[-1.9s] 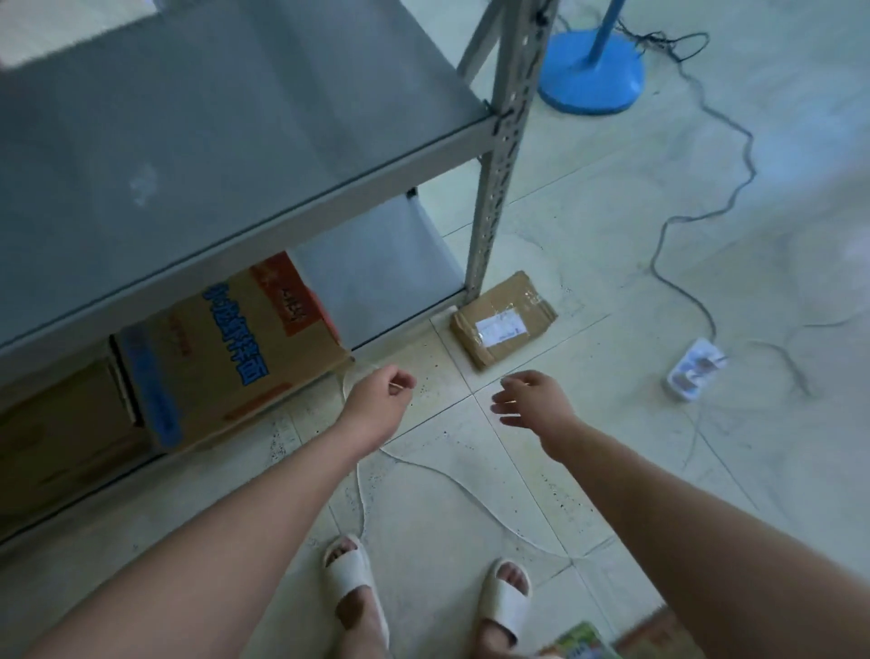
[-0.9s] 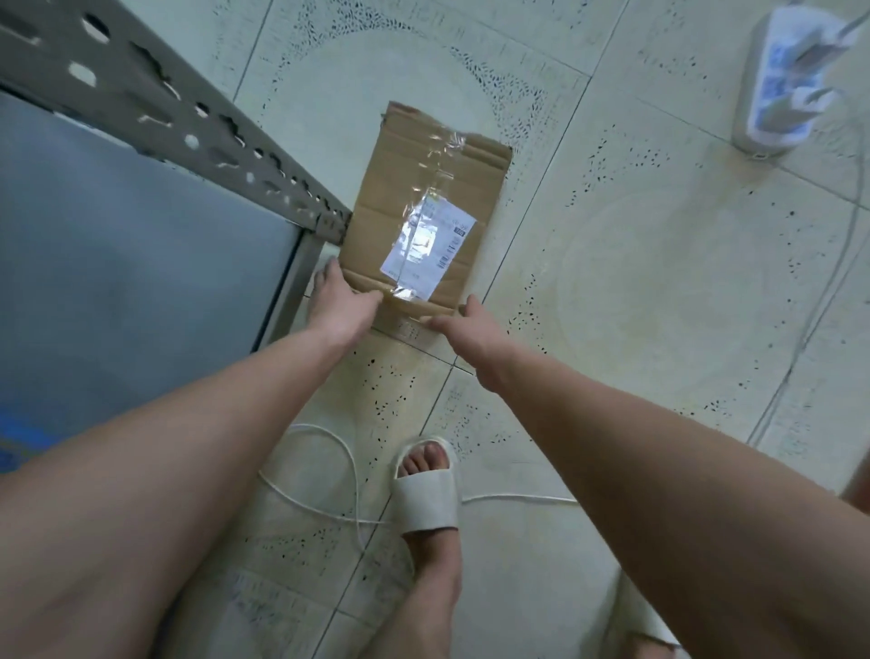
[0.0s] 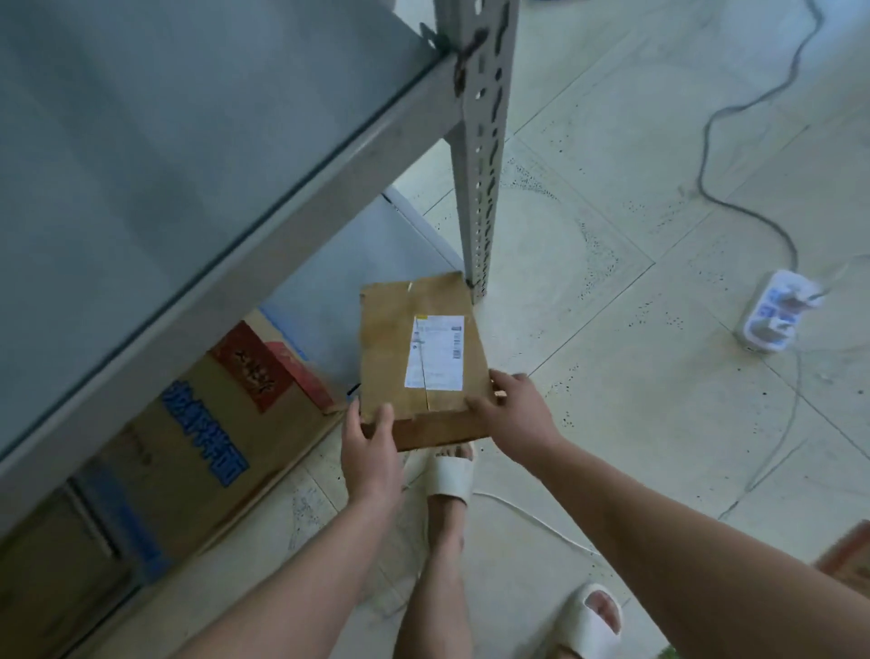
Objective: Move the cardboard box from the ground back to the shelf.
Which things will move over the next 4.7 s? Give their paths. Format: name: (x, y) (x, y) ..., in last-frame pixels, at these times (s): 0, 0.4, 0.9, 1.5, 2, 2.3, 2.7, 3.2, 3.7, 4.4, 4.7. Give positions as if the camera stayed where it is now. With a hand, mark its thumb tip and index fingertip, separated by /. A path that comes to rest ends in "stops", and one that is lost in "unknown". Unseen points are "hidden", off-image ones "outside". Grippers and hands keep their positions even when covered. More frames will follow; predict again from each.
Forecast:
small taped cardboard parcel with white label: (423, 359) (349, 272) (351, 298) stops
left hand: (385, 403)/(367, 391) (358, 327)/(342, 323) (440, 361)/(443, 356) unknown
right hand: (473, 396)/(481, 378) (402, 300)/(403, 280) (506, 345)/(506, 315) unknown

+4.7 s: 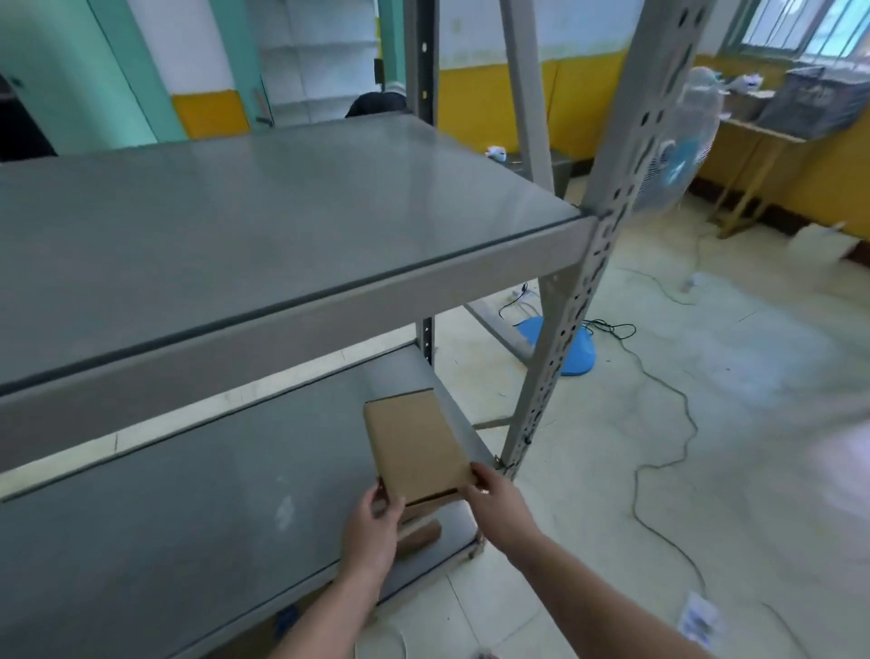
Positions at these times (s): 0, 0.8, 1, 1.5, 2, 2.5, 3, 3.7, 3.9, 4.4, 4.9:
small flat plain cardboard box: (417, 448) (416, 420) (418, 410) stops
left hand: (403, 491)/(388, 476) (425, 453)/(414, 435) (406, 457)/(378, 441) (548, 483)/(564, 474) outside unknown
right hand: (465, 487)/(459, 475) (454, 424)/(453, 423) (454, 418)/(462, 403) (572, 511)/(582, 482) outside unknown

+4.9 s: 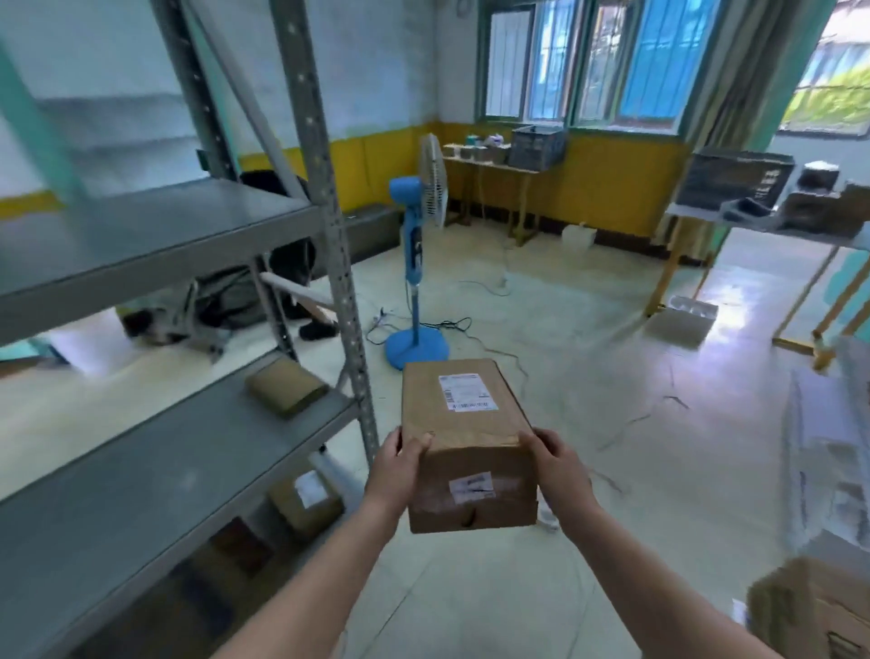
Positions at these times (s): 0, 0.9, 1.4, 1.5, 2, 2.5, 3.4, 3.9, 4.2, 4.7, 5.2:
medium cardboard box with shipping label: (466, 443) (131, 492) (179, 434) (186, 427) (199, 432) (189, 428) stops
long cardboard carton with barcode and handwriting: (813, 611) (813, 611) (813, 611) (813, 611) (813, 611) (813, 611) (813, 611) (813, 611) outside outside (730, 492)
left hand: (424, 437)/(428, 430) (45, 522)/(49, 509) (145, 472)/(126, 471) (160, 454)/(137, 457) (172, 455)/(150, 457) (174, 407)/(177, 397) (576, 578)/(591, 584) outside outside outside (716, 422)/(678, 418)
right hand: (524, 433)/(521, 431) (172, 468)/(184, 460) (239, 422)/(229, 407) (246, 412)/(240, 400) (245, 414)/(245, 404) (250, 380)/(252, 370) (656, 625)/(649, 612) outside outside outside outside

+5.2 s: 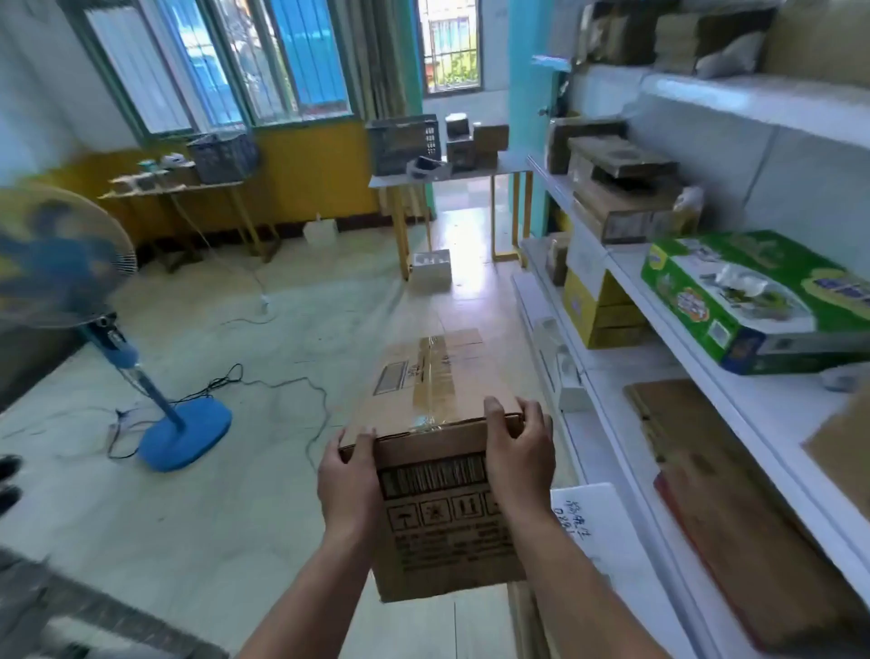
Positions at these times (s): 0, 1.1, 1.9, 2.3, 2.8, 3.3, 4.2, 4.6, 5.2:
long cardboard carton with barcode and handwriting: (435, 459) outside outside outside outside outside outside stops

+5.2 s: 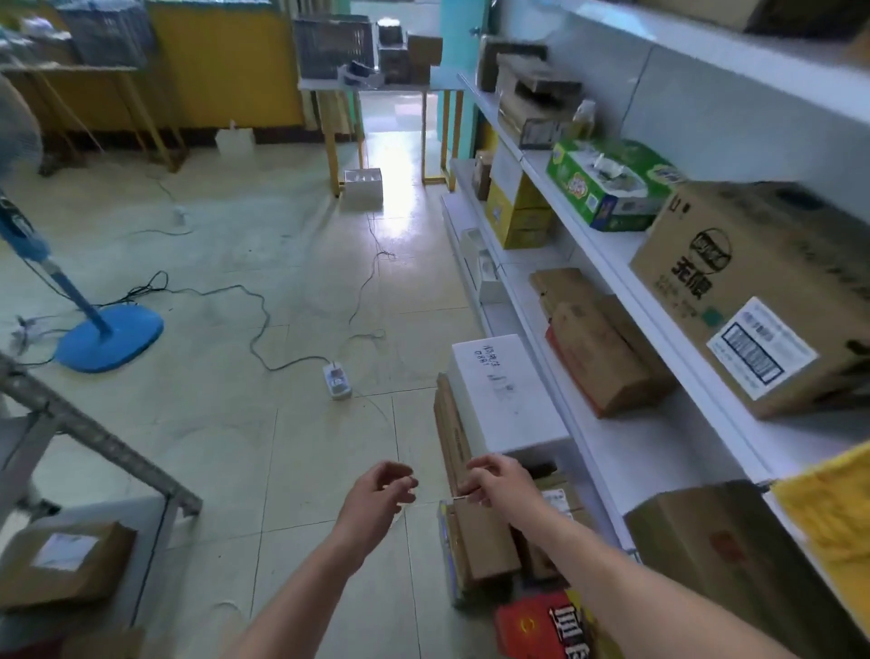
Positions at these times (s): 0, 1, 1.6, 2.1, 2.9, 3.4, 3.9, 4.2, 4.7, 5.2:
white foam box: (506, 398) (503, 380) (475, 336) (325, 309) hidden hidden hidden hidden hidden hidden
left hand: (407, 484)/(412, 478) (486, 424)/(482, 421) (439, 315)/(432, 317) (238, 337)/(225, 331) unknown
right hand: (474, 474)/(466, 471) (548, 415)/(565, 410) (509, 328)/(521, 336) (413, 296)/(415, 272) unknown

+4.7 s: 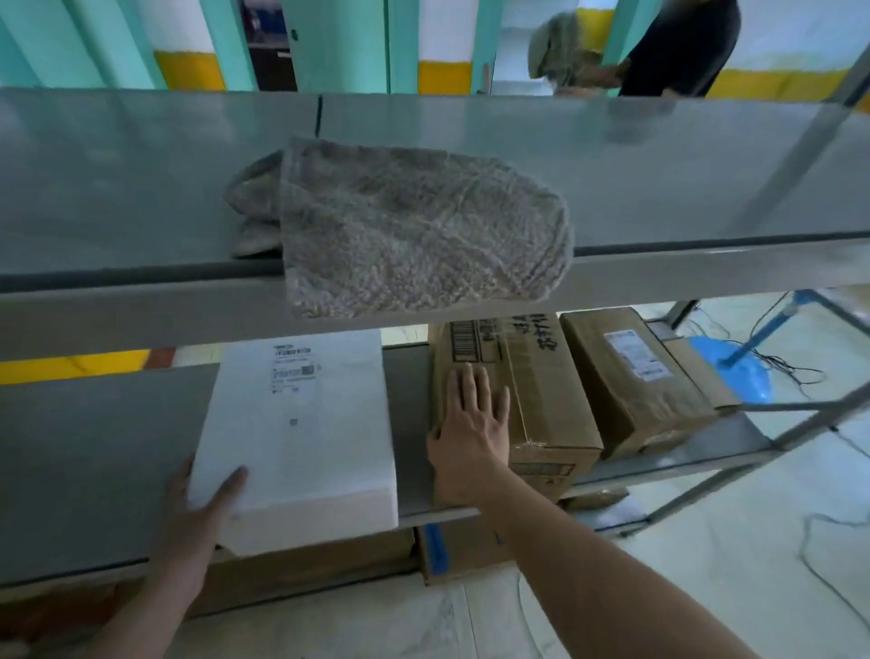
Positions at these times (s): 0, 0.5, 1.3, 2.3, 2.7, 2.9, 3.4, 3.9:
long cardboard carton with barcode and handwriting: (514, 401) (563, 402) (548, 411) (542, 404) (529, 411) (529, 411) hidden hidden
white foam box: (302, 435) (341, 437) (344, 432) (360, 425) (343, 444) (343, 444) hidden hidden
left hand: (247, 469)/(219, 456) (290, 476)/(251, 467) (287, 474)/(255, 462) (313, 468)/(274, 458) (465, 519)/(463, 484) outside unknown
right hand: (433, 424)/(453, 364) (480, 444)/(489, 380) (473, 431)/(489, 377) (477, 429)/(495, 376) (533, 562)/(544, 502) outside unknown

